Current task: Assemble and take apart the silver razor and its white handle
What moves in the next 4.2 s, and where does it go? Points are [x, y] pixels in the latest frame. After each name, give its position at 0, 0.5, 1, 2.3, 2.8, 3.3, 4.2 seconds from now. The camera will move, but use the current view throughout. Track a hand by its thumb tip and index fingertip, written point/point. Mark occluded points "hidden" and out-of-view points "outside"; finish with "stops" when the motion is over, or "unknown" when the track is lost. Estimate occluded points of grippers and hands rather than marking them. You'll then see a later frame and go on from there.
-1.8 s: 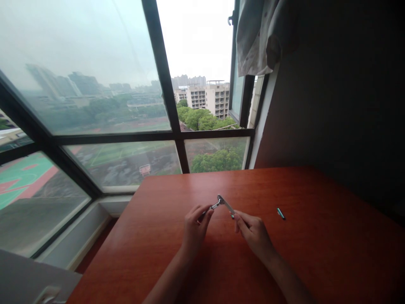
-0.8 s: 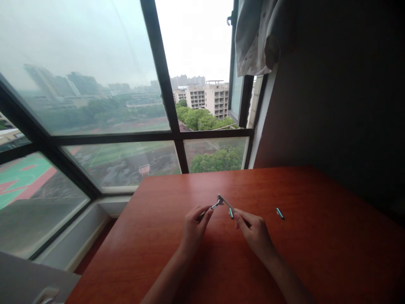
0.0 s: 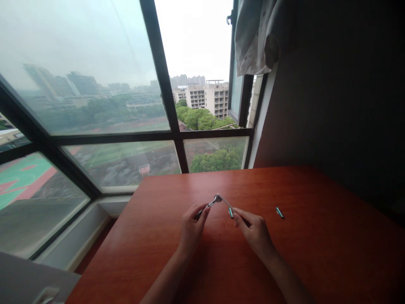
white toothbrush: [235, 212] [235, 212] [235, 212] [235, 212] [236, 211] [235, 212] [247, 208]
right hand: [236, 215]/[230, 211] [235, 214]/[230, 211] [234, 215]/[229, 212] [234, 215]/[230, 213] [235, 214]/[231, 211] [234, 215]/[230, 211] [246, 207]/[243, 212]

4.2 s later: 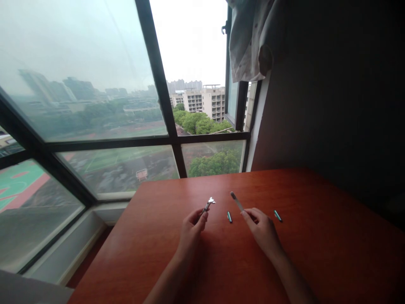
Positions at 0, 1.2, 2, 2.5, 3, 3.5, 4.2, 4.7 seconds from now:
silver razor handle: [205, 210] [206, 211] [208, 212] [210, 214] [217, 218] stops
white toothbrush: [246, 212] [269, 216] [270, 220] stops
razor blade cartridge: [229, 217] [229, 217] [229, 217] [230, 216] [233, 208] [231, 210] stops
left hand: [209, 213]/[210, 209] [210, 214]/[211, 210] [211, 214]/[213, 212] [213, 216]/[216, 213] [220, 222]/[224, 219] [222, 224]/[224, 217] [222, 225]/[225, 225] [222, 226]/[225, 225]
right hand: [244, 211]/[242, 216] [268, 215]/[266, 215] [235, 221]/[230, 218] [231, 220]/[230, 218] [238, 214]/[232, 203] [236, 217]/[230, 203] [235, 219]/[228, 205] [234, 219]/[227, 206]

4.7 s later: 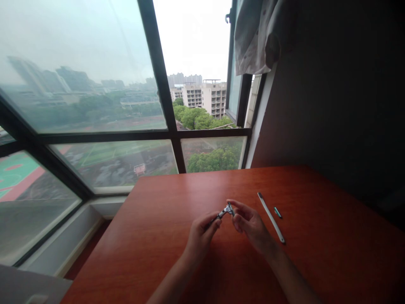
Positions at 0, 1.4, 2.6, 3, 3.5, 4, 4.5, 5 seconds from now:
silver razor handle: [218, 216] [217, 216] [222, 222] [252, 208] [256, 211] [258, 215] stops
razor blade cartridge: [231, 209] [228, 207] [226, 204] [243, 194] [247, 198] stops
left hand: [222, 222]/[225, 221] [220, 220]/[223, 216] [225, 221]/[230, 227] [219, 218]/[222, 225] [221, 220]/[224, 226] [219, 220]/[221, 210] [214, 225]/[223, 219] [215, 225]/[223, 218]
right hand: [235, 215]/[227, 202] [230, 214]/[227, 203] [223, 214]/[221, 217] [249, 205]/[247, 207] [253, 209]/[254, 211] [225, 208]/[221, 213] [218, 218]/[214, 225] [218, 218]/[214, 225]

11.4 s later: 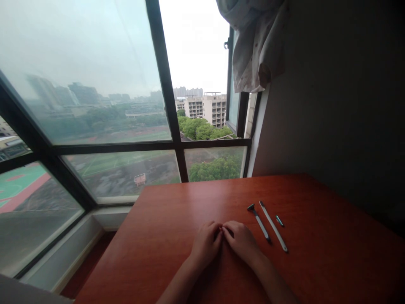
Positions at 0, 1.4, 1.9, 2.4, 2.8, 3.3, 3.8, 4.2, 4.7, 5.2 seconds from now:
silver razor handle: [261, 224] [261, 224] [255, 225] [220, 227] [220, 227] stops
white toothbrush: [273, 225] [273, 225] [261, 228] [225, 231] [224, 230] [224, 230] [224, 230] [225, 229] stops
razor blade cartridge: [251, 207] [251, 207] [246, 207] [214, 210] stops
razor blade cartridge: [280, 220] hidden hidden hidden [228, 223] [234, 223] stops
left hand: [220, 232]/[225, 231] [221, 233]/[226, 231] [222, 232]/[227, 231] [222, 236]/[224, 219] [222, 237]/[224, 219] [222, 240]/[223, 219] [220, 236]/[220, 214] [219, 235]/[219, 216] [221, 233]/[222, 216] [216, 226]/[217, 217]
right hand: [226, 228]/[221, 232] [279, 216]/[278, 211] [263, 222]/[256, 217] [228, 222]/[222, 222] [230, 227]/[221, 221] [235, 224]/[228, 219] [231, 226]/[226, 219] [225, 235]/[223, 228] [228, 232]/[226, 228] [238, 220]/[233, 212]

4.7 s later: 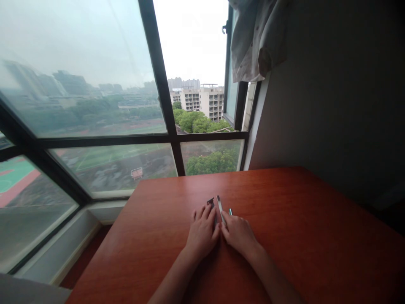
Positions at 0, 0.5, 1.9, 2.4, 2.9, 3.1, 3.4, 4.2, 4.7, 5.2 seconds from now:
left hand: [217, 225]/[218, 209] [212, 219]/[214, 209] [205, 214]/[206, 221] [202, 213]/[203, 216] stops
right hand: [224, 224]/[222, 220] [234, 212]/[230, 204] [239, 206]/[238, 211] [241, 209]/[239, 212] stops

